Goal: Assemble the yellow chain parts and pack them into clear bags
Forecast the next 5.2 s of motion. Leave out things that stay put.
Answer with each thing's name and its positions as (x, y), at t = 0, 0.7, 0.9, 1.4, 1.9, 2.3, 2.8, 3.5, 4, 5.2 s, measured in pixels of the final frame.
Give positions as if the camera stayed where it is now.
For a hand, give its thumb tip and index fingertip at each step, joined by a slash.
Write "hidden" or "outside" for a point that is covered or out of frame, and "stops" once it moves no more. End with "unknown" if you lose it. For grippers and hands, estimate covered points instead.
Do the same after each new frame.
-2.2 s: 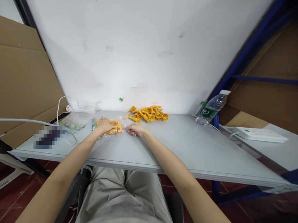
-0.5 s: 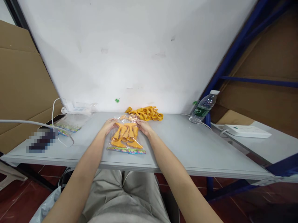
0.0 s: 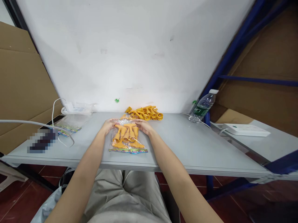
clear bag filled with yellow parts: (127, 136) (128, 136) (128, 136) (127, 136) (128, 136) (127, 136) (125, 138) (169, 106) hidden (179, 119)
left hand: (118, 122)/(118, 120) (115, 125)/(115, 124) (114, 125)/(116, 125) (113, 125)/(116, 126) (114, 123)/(116, 125) (117, 124)/(118, 122) (121, 119)/(120, 119) (110, 119)/(109, 117) (113, 120)/(112, 117) (114, 121)/(113, 118)
right hand: (135, 123)/(133, 121) (137, 124)/(138, 123) (138, 125)/(139, 123) (136, 123)/(138, 122) (136, 123)/(136, 123) (131, 124)/(135, 123) (127, 126)/(128, 127) (177, 111)/(175, 109) unknown

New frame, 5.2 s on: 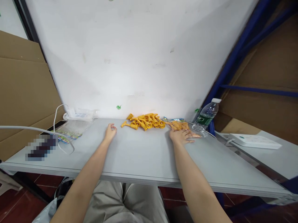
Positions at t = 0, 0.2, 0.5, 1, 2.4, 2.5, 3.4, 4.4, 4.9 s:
clear bag with colorful header: hidden hidden hidden (73, 128) (72, 129) (75, 128) (104, 127) stops
yellow plastic chain part: (129, 125) (129, 125) (129, 125) (129, 125) (129, 125) (129, 125) (133, 128) (128, 133) (129, 136)
left hand: (115, 128)/(114, 125) (116, 129)/(114, 125) (116, 130)/(116, 126) (117, 132)/(120, 131) (84, 129)/(86, 125) (83, 129)/(86, 124) (111, 134)/(115, 133) (110, 133)/(113, 131) (119, 133)/(116, 132)
right hand: (174, 129)/(186, 129) (173, 128)/(183, 127) (173, 128)/(180, 126) (149, 126)/(147, 119) (139, 128)/(137, 127) (139, 129)/(137, 126) (138, 128)/(136, 126) (134, 132)/(134, 129) (135, 137)/(135, 132)

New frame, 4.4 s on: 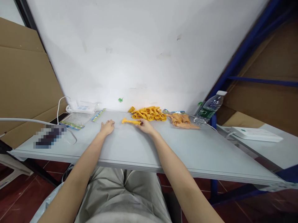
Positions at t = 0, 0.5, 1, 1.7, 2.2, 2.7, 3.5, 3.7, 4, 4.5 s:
clear bag with colorful header: (106, 120) (106, 119) (108, 120) (113, 120) (114, 120) (115, 120) (114, 121) stops
yellow plastic chain part: (132, 122) (132, 125) (131, 123) (125, 123) (120, 124) (114, 122) (111, 123) stops
yellow plastic chain part: hidden hidden hidden hidden hidden hidden hidden hidden (147, 115) (136, 116)
left hand: (112, 125)/(115, 123) (121, 125)/(118, 124) (122, 125)/(124, 124) (102, 120)/(103, 119) (102, 119)/(104, 117) (102, 120)/(103, 116) (107, 122)/(110, 120) (107, 122)/(109, 120) (107, 123)/(109, 120) (106, 121)/(108, 120)
right hand: (136, 124)/(136, 122) (137, 128)/(137, 124) (134, 125)/(134, 120) (129, 127)/(130, 123) (124, 128)/(126, 126) (116, 127)/(120, 125) (136, 114)/(134, 114) (147, 114)/(147, 112) (148, 118)/(149, 115) (140, 118)/(140, 115)

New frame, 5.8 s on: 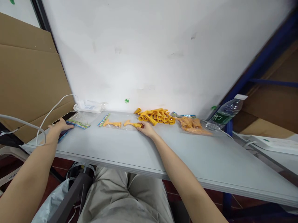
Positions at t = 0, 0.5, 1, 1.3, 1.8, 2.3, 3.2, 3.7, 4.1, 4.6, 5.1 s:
yellow plastic chain part: (113, 124) (113, 124) (113, 124) (116, 124) (119, 128) stops
yellow plastic chain part: (134, 125) (134, 124) (133, 124) (132, 123) (128, 123) (125, 124) (118, 118) stops
yellow plastic chain part: hidden hidden hidden hidden hidden hidden hidden hidden (157, 116) (143, 120) (142, 125)
right hand: (137, 128)/(137, 123) (137, 128)/(137, 124) (137, 128)/(137, 125) (137, 127)/(137, 126) (133, 127)/(132, 125) (129, 128)/(128, 124) (133, 121)/(131, 119) (152, 123)/(153, 120) (153, 115)/(156, 112) (141, 122)/(140, 114) (146, 129)/(145, 126)

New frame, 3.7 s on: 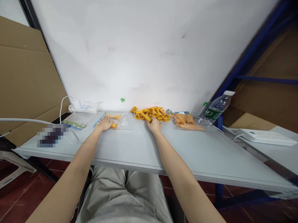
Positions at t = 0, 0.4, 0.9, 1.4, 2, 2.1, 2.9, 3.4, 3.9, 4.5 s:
yellow plastic chain part: (113, 126) (113, 126) (114, 126) (114, 126) (116, 128) (116, 128) (118, 131) (117, 131) stops
yellow plastic chain part: (114, 117) (113, 116) (114, 117) (114, 117) (118, 118) (118, 119) (119, 122) (117, 121) (115, 119) (115, 118)
yellow plastic chain part: hidden (151, 114) (138, 118) (138, 124) (133, 122) (133, 123) (128, 122) (126, 122) (121, 123) (120, 122)
left hand: (113, 121)/(109, 117) (111, 120)/(109, 117) (111, 120)/(109, 117) (111, 120)/(110, 117) (115, 123)/(114, 116) (116, 122)/(117, 116) (116, 121)/(119, 120) (113, 120)/(113, 116) (111, 120)/(110, 116) (113, 123)/(116, 121)
right hand: (147, 121)/(149, 118) (148, 113)/(151, 110) (136, 121)/(135, 112) (141, 127)/(141, 125) (139, 124)/(138, 125) (138, 124)/(136, 125) (136, 125)/(136, 127) (135, 124)/(135, 127) (130, 125)/(127, 123) (130, 124)/(124, 122)

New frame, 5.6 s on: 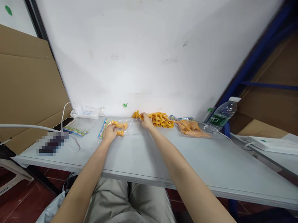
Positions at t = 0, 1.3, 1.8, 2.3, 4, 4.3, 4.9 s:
yellow plastic chain part: (141, 116) (142, 126) hidden hidden (123, 128) (122, 127) (119, 127)
left hand: (114, 129)/(116, 125) (112, 129)/(114, 125) (110, 127)/(111, 124) (110, 129)/(109, 123) (108, 123)/(109, 123) stops
right hand: (143, 121)/(140, 115) (144, 130)/(140, 127) unknown

